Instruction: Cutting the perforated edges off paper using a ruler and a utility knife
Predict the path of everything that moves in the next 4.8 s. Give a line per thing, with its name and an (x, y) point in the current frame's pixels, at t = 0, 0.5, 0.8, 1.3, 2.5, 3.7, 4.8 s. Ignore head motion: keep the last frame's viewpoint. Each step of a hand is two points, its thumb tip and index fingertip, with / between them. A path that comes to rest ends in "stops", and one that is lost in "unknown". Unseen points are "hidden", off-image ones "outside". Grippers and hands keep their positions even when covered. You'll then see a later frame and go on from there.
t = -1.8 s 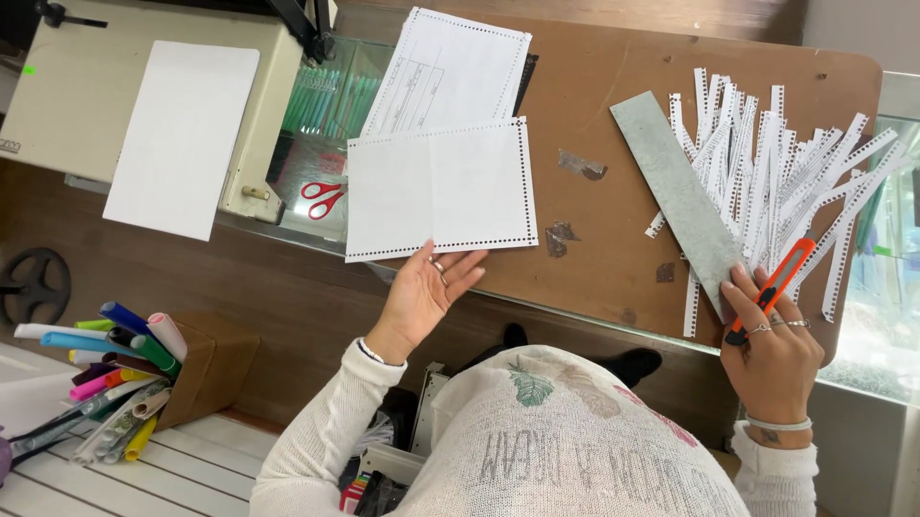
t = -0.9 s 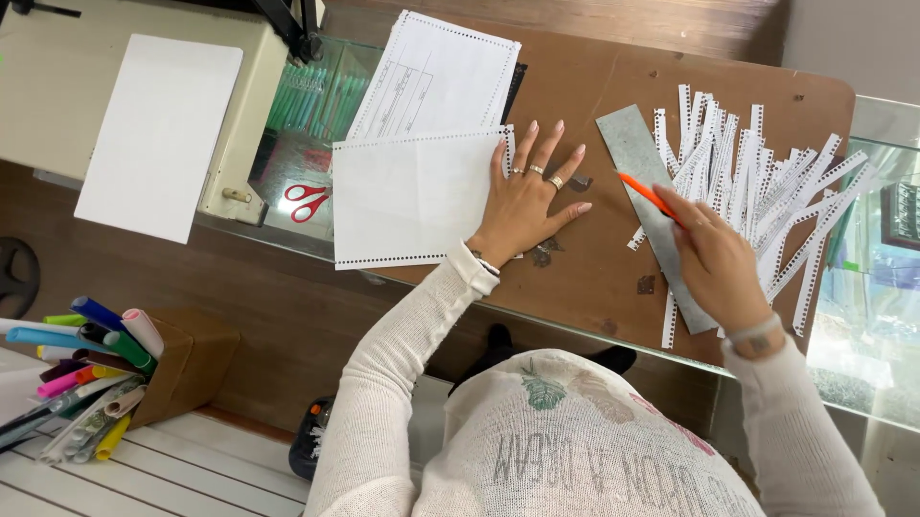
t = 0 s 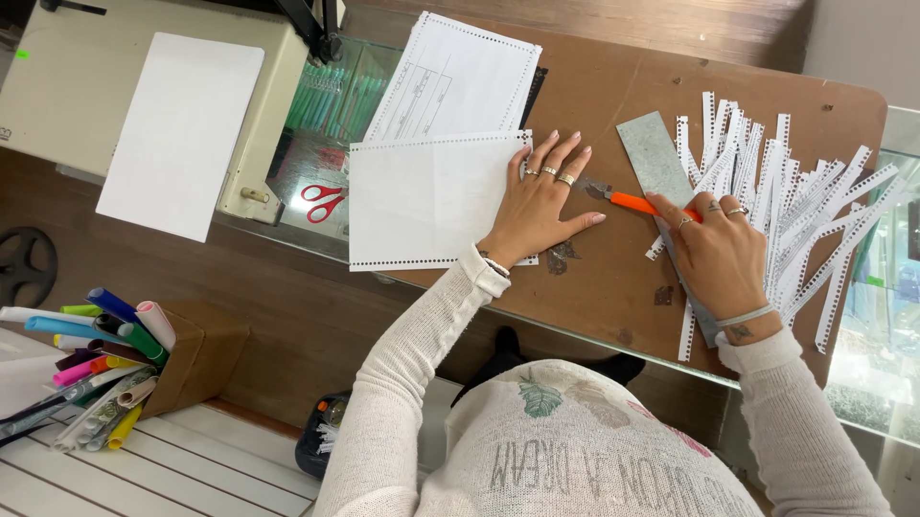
orange utility knife: (647, 207) (640, 202) (648, 200) (674, 189) (775, 163) (795, 156) (798, 156)
left hand: (604, 214)/(588, 151) (604, 216)/(587, 150) (603, 217)/(585, 148) (597, 204)/(581, 167) (606, 166)/(595, 155) (617, 176)/(614, 176) (609, 174)/(613, 164)
right hand: (668, 219)/(653, 193) (666, 212)/(651, 191) (684, 216)/(658, 189) (696, 203)/(684, 180) (776, 184)/(768, 158) (791, 177)/(783, 156) (798, 174)/(783, 149)

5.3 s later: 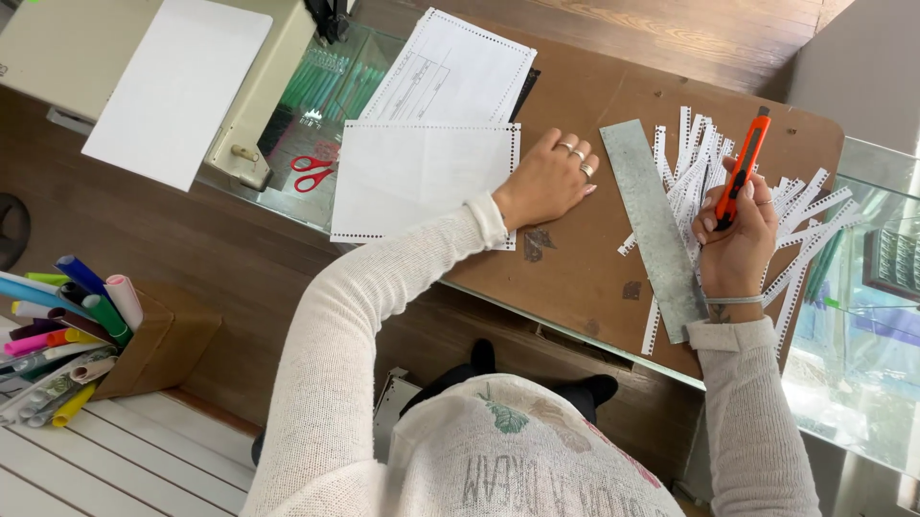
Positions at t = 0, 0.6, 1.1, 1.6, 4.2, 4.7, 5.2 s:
left hand: (595, 188)/(583, 160) (580, 174)/(580, 174) (581, 180)/(576, 165) (570, 162)/(561, 158) (561, 179)/(552, 214) (576, 205)/(568, 213) (565, 186)/(548, 218)

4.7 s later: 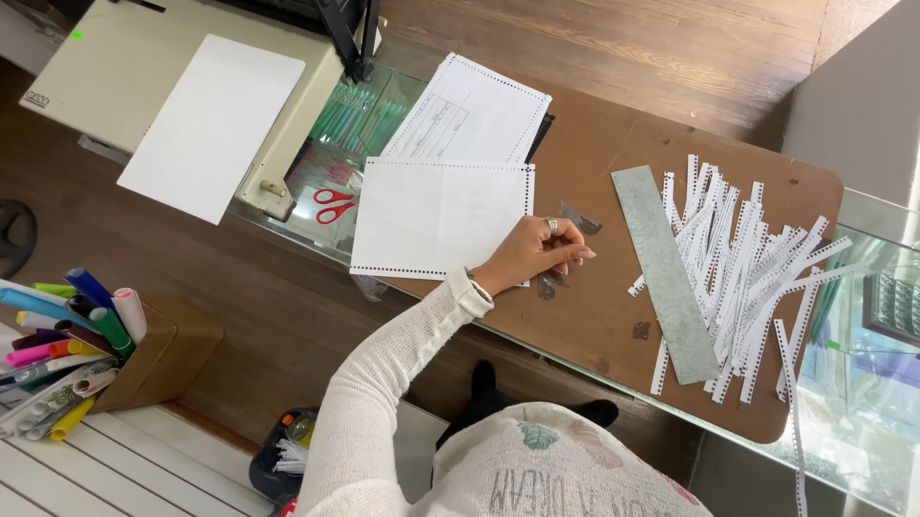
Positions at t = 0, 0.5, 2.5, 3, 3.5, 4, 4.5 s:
orange utility knife: hidden hidden hidden hidden (850, 440) (858, 490) (884, 493)
left hand: (590, 250)/(582, 257) (581, 232)/(563, 261) (205, 39)/(209, 52) unknown

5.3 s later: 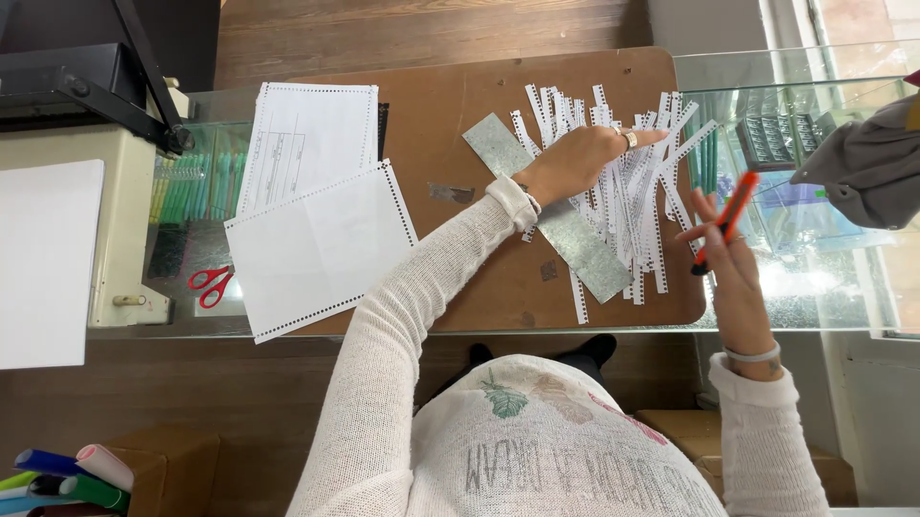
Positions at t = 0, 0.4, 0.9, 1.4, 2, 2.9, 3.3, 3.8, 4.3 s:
orange utility knife: (726, 221) (766, 279) (528, 130) (526, 114) (534, 111) stops
left hand: (597, 145)/(666, 128) (538, 106)/(536, 126) (455, 220)/(458, 183) (483, 183)/(477, 178) (486, 181)/(481, 174) (481, 181)/(474, 179) (480, 179)/(471, 180) (494, 179)/(460, 165) (473, 179)/(460, 169)
right hand: (710, 229)/(685, 214) (749, 285)/(714, 294) (550, 147)/(533, 157) (540, 124)/(526, 136) (546, 122)/(532, 134) stops

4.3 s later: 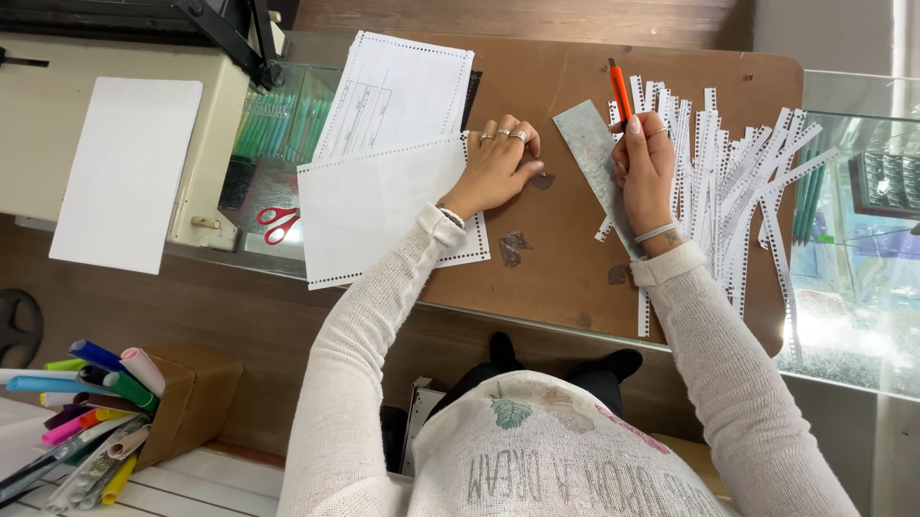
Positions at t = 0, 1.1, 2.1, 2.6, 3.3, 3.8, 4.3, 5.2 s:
left hand: (540, 165)/(529, 152) (537, 163)/(525, 160) (527, 171)/(531, 163) (550, 147)/(534, 158) (552, 171)/(536, 157) (550, 167)/(540, 158) (528, 154)/(530, 154) (542, 138)/(535, 170)

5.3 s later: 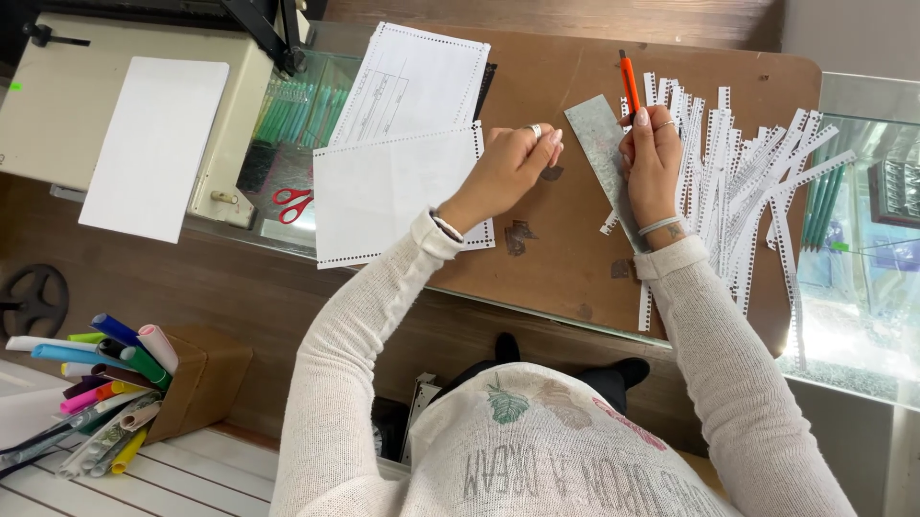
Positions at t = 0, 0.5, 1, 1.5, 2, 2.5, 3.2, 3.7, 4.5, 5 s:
orange utility knife: (632, 93) (631, 93) (631, 93) (631, 92) (630, 93) (631, 92) (625, 97) (632, 92) (630, 94) (605, 108)
left hand: (556, 134)/(549, 168) (556, 169)/(562, 190) (565, 174)/(570, 195) (554, 157)/(546, 193) (576, 172)/(591, 189) (570, 163)/(566, 204) (765, 197)/(779, 224) (750, 187)/(759, 211) (777, 200)/(775, 185) (542, 138)/(548, 135)
right hand: (644, 110)/(623, 122) (644, 110)/(624, 122) (644, 111)/(623, 122) (643, 111)/(623, 122) (644, 110)/(623, 121) (644, 111)/(623, 123) (636, 117)/(620, 133) (644, 114)/(626, 131) (644, 112)/(622, 130) (618, 116)/(621, 131)

